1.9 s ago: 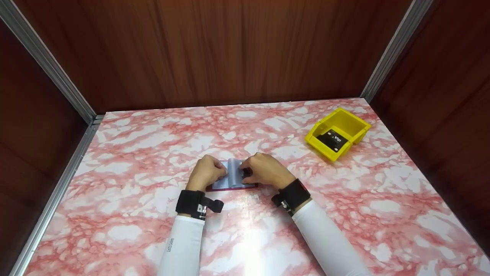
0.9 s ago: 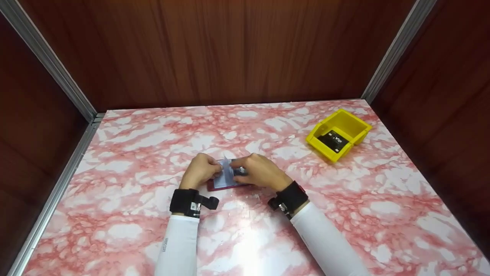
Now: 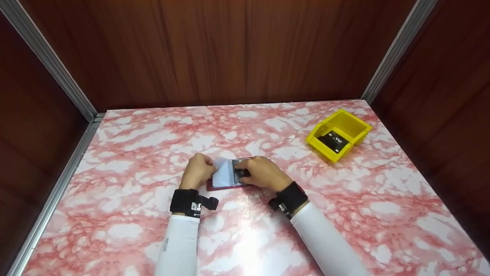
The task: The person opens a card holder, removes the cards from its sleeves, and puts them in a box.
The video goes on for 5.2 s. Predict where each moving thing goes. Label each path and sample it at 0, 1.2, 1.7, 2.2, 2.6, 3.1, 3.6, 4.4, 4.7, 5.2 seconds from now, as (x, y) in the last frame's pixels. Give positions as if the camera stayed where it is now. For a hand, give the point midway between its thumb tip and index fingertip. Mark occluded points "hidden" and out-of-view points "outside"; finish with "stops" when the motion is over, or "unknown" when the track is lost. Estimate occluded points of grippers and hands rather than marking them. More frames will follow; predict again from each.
black VIP card: (242, 171) (242, 171) (240, 172) (240, 172) (238, 172) (237, 172) (233, 172) stops
left hand: (219, 166) (230, 166) stops
right hand: (241, 172) (252, 168) (252, 170) (250, 171) (248, 171) (247, 170) (248, 171) (248, 171) (248, 171) (243, 173)

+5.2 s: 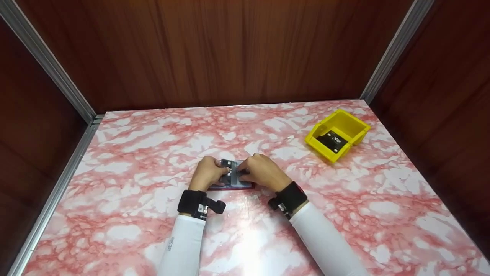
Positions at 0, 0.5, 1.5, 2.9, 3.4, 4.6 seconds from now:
black VIP card: (229, 172) (227, 171) (223, 165) (233, 156) (233, 155) (266, 133)
left hand: (229, 168) (229, 166) (224, 159) (233, 151) (234, 151) (234, 156)
right hand: (242, 174) (241, 175) (244, 171) (244, 155) (246, 152) (279, 130)

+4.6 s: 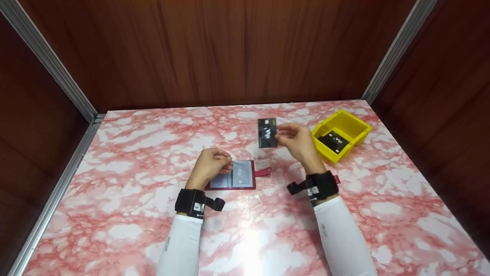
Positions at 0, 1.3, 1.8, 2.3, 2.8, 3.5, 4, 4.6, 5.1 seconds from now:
black VIP card: (267, 133) (329, 132) (325, 138) (324, 139) (323, 139) (332, 142) stops
left hand: (235, 156) (235, 164) (236, 164) (236, 164) (235, 163) (227, 167) stops
right hand: (280, 130) (341, 129) (335, 134) (336, 134) (325, 126) (251, 168) (250, 171) (246, 172) (241, 166)

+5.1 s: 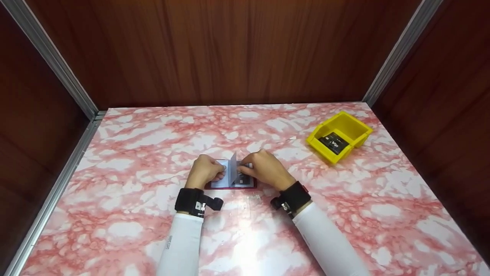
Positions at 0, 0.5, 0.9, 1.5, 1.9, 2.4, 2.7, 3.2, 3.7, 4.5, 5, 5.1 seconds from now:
black VIP card: (244, 176) (244, 176) (244, 176) (244, 176) (244, 176) (241, 173) (241, 172) (239, 172) (238, 172) (237, 172) stops
left hand: (228, 167) (221, 161) (214, 160) (230, 164) stops
right hand: (243, 166) (231, 174) (232, 179) (252, 165) (251, 171) (251, 172) stops

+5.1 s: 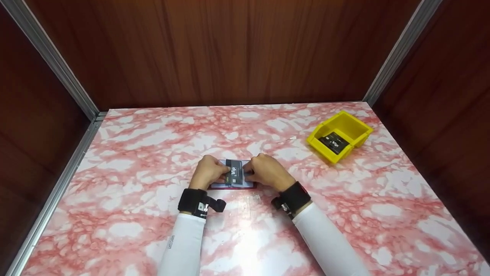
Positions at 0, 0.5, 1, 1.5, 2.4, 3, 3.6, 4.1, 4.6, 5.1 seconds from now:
black VIP card: (234, 172) (232, 172) (231, 172) (226, 172) (220, 169) (233, 158) (239, 151) (241, 149) (284, 127) (330, 128)
left hand: (232, 167) (230, 167) (232, 168) (227, 167) (221, 164) (233, 152) (240, 147) (239, 148) (238, 152) (238, 153)
right hand: (248, 175) (246, 176) (246, 177) (246, 177) (249, 174) (247, 160) (249, 151) (253, 148) (295, 129) (341, 128)

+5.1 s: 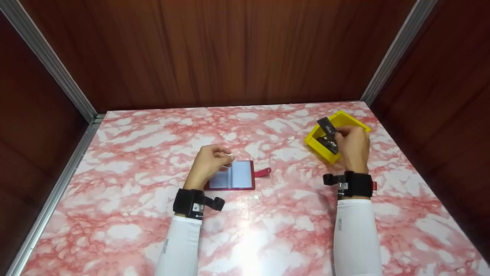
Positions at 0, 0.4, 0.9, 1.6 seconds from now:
black VIP card: (328, 128) (327, 136) (322, 138) (320, 140)
right hand: (339, 128) (340, 133) (334, 136) (331, 138)

